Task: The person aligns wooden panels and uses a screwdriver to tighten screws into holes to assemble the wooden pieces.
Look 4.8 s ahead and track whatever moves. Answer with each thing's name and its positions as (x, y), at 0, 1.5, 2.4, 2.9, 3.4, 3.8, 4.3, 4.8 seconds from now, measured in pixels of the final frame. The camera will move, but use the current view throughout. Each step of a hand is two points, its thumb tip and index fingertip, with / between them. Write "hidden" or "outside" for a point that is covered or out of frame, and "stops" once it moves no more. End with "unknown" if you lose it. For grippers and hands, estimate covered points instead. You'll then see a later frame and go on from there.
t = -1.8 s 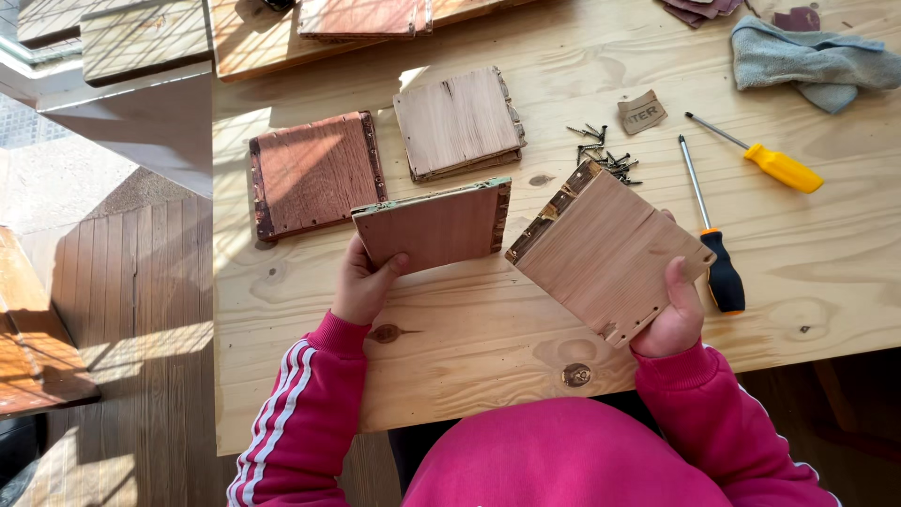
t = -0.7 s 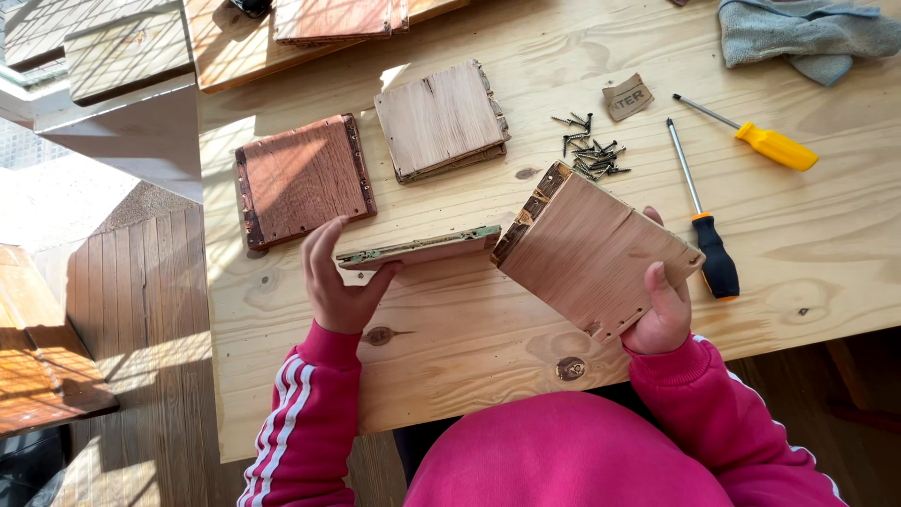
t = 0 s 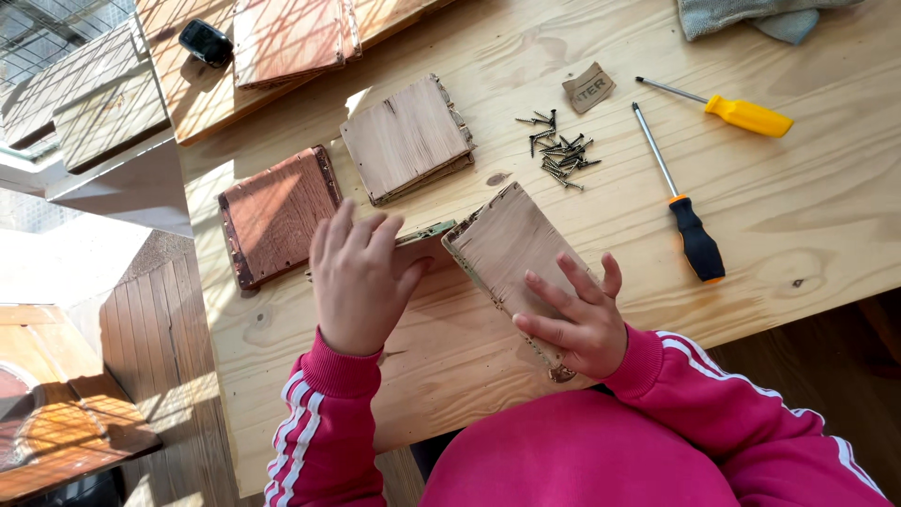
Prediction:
plywood panel with green edge: (405, 249) (350, 271) (339, 272) (339, 274) (339, 276) (347, 272) (350, 270) (347, 278)
plywood panel with green edge and corner holes: (524, 268) (491, 298) (481, 290) (473, 292) (475, 295) (488, 296) (508, 293) (517, 286)
left hand: (429, 260)/(397, 227) (428, 234)/(450, 209) (431, 233)/(444, 210) (433, 233)/(442, 214) (427, 235)/(446, 215) (434, 237)/(454, 211) (426, 231)/(440, 198) (426, 233)/(436, 212)
right hand: (534, 334)/(515, 321) (645, 388)/(605, 297) unknown

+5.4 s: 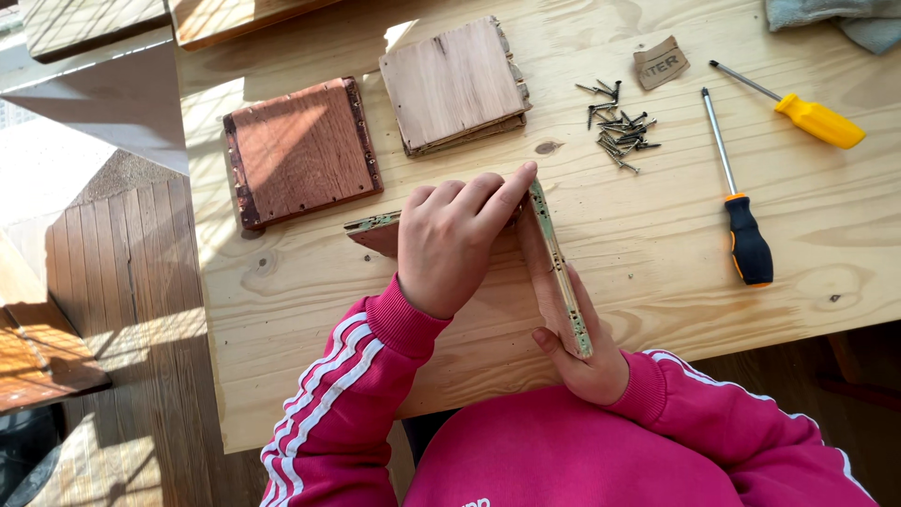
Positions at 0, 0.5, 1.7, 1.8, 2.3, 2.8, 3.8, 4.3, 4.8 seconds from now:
plywood panel with green edge: (398, 231) (403, 228) (422, 218) (426, 214) (419, 212) (419, 210) (400, 221) (394, 228) (403, 222)
plywood panel with green edge and corner holes: (553, 270) (556, 271) (569, 267) (573, 265) (566, 263) (568, 264) (563, 273) (548, 277) (566, 276)
small dark screw: (628, 166) (628, 166) (569, 170) (570, 173) (563, 168) (554, 176) (541, 196) stops
left hand: (509, 198)/(528, 168) (508, 199)/(533, 174) (516, 194)/(545, 175) (514, 192)/(546, 174) (503, 189)/(540, 171) (507, 188)/(543, 172) (513, 196)/(537, 174) (506, 202)/(530, 179) (515, 203)/(542, 184)
right hand: (546, 330)/(575, 272) (633, 226)/(662, 170) (581, 164)/(578, 165) (583, 165)/(580, 169) (573, 165)/(569, 169) (563, 169)/(558, 176) (542, 203)/(536, 188) (551, 195)/(547, 188) (553, 198)/(551, 175)

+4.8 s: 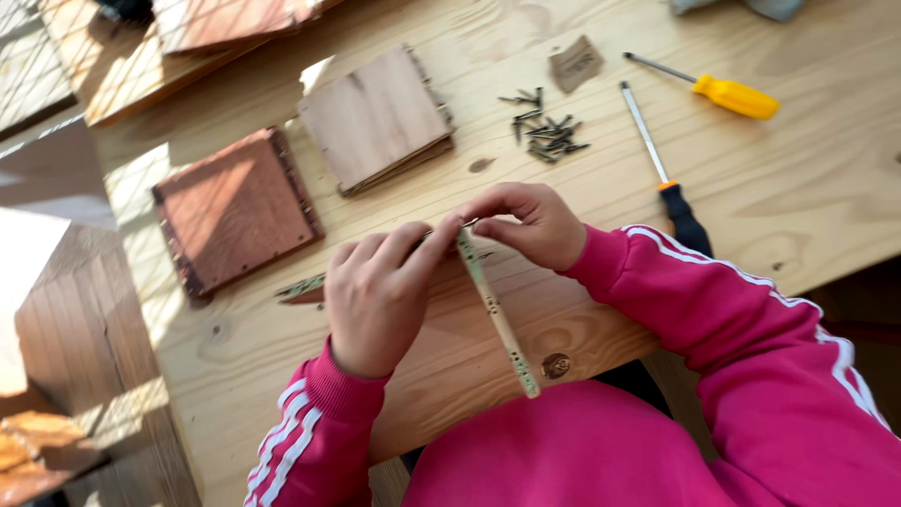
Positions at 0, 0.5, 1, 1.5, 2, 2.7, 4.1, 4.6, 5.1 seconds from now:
plywood panel with green edge: (322, 289) (329, 284) (350, 261) (361, 230) (353, 234) (334, 249) (326, 255) (323, 259) (321, 263)
plywood panel with green edge and corner holes: (497, 310) (501, 308) (510, 294) (509, 266) (506, 266) (496, 275) (486, 283) (484, 286) (483, 291)
black and orange screwdriver: (667, 186) (687, 186) (679, 167) (628, 202) (628, 200) (643, 197) (650, 188) (642, 173) (635, 172)
left hand: (435, 246)/(457, 223) (419, 240)/(457, 221) (424, 231)/(461, 217) (437, 222)/(459, 215) (430, 221)/(458, 216) (421, 223)/(457, 213) (414, 227)/(453, 211) stops
right hand: (482, 226)/(475, 202) (716, 244)/(738, 213) (783, 128)/(784, 122) (716, 123)/(710, 148) (704, 130)/(705, 140) (715, 129)/(724, 148) (739, 132)/(714, 126) (724, 122)/(701, 100) (734, 117)/(699, 104)

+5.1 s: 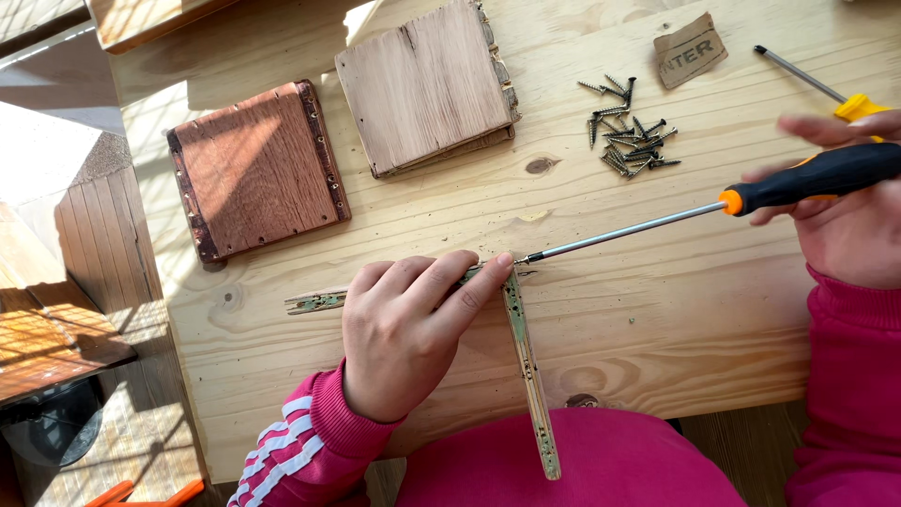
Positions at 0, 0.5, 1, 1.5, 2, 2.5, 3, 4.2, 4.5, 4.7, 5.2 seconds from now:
plywood panel with green edge and corner holes: (529, 366) (520, 374) (514, 379) (525, 371) (529, 370) (527, 370) (527, 371) (523, 375) stops
black and orange screwdriver: (731, 203) (740, 215) (737, 204) (725, 209) (712, 205) (716, 204) (710, 216) (706, 210) (710, 219) (703, 208) (814, 197)
right hand: outside/(851, 138) (880, 176)/(839, 157) (872, 164)/(835, 152) (893, 182)/(846, 156) (871, 161)/(833, 156) (867, 176)/(834, 155) (876, 169)/(809, 169) (849, 173)/(812, 162) (843, 176)/(800, 178) (832, 191)/(809, 160) outside

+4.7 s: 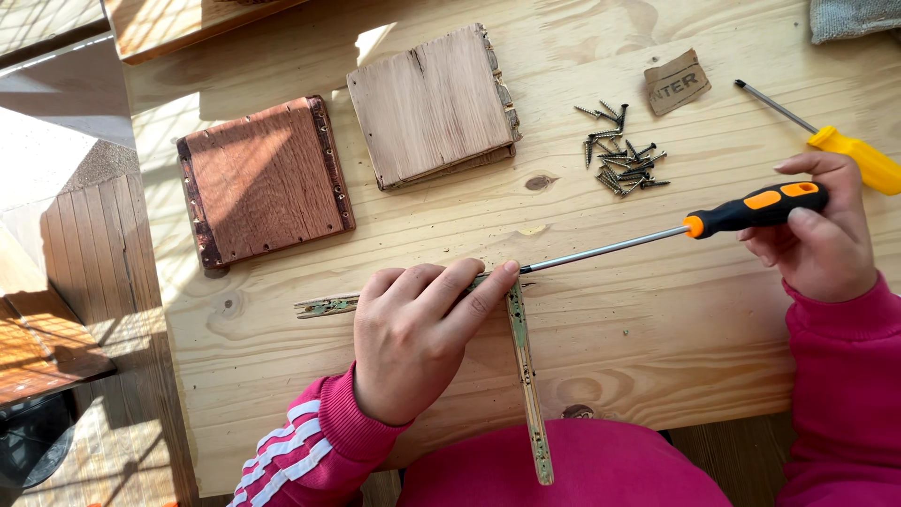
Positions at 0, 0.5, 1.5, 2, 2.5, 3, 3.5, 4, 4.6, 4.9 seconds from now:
plywood panel with green edge: (349, 303) (347, 310) (342, 316) (344, 307) (349, 311) (351, 309) (361, 305) (361, 303) (353, 316) (429, 293)
plywood panel with green edge and corner holes: (529, 376) (526, 381) (512, 379) (509, 374) (518, 379) (520, 365) (525, 368) (554, 342) (529, 350) (528, 349)
black and orange screwdriver: (693, 227) (794, 219) (783, 224) stops
left hand: (461, 282)/(510, 266) (460, 287)/(507, 269) (467, 284)/(495, 269) (465, 278)/(499, 263) (466, 279)/(510, 263) (470, 279)/(501, 258) (474, 280)/(497, 263) (474, 280)/(498, 261) (454, 292)/(465, 251) (397, 286)/(400, 292)
right hand: (810, 212)/(788, 184) (893, 255)/(897, 219) unknown

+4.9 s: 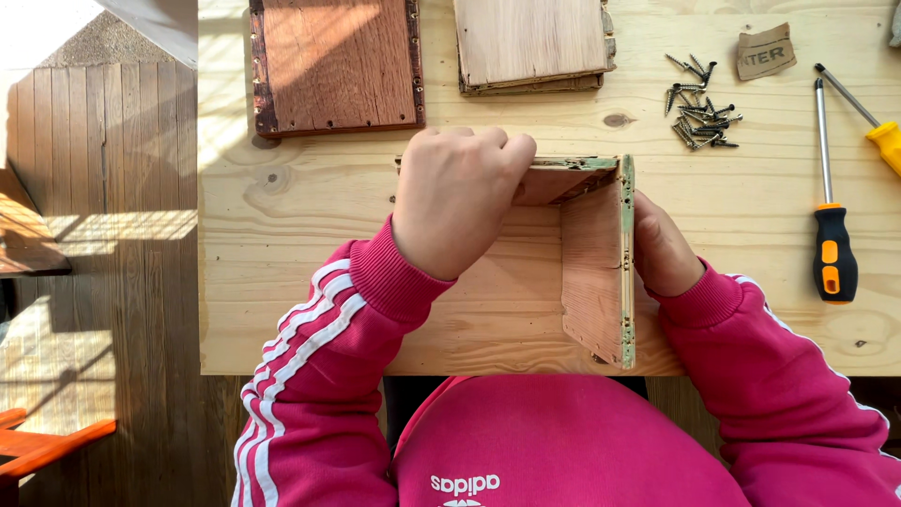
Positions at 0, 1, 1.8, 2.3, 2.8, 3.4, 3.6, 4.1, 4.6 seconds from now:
plywood panel with green edge: (528, 182) (530, 185) (644, 188) (638, 188) (620, 182) (546, 169) (538, 161) (530, 156) (530, 157)
plywood panel with green edge and corner holes: (598, 265) (596, 271) (697, 294) (707, 303) (627, 344) (579, 274) (583, 263) (581, 252) (618, 237)
left hand: (493, 171)/(502, 172) (483, 169)/(494, 183) (654, 255)/(643, 259) (627, 291)/(643, 283) (639, 238)/(627, 243) (519, 149)/(518, 168) (495, 149)/(506, 164) (492, 144)/(499, 166) (490, 144)/(498, 158)
right hand: (639, 204)/(586, 172) (639, 216)/(597, 178) (666, 306)/(812, 197) (664, 328)/(784, 191) (639, 280)/(703, 158) (597, 197)/(573, 155) (595, 189)/(571, 167) (586, 361)/(649, 213) (603, 303)/(612, 264)

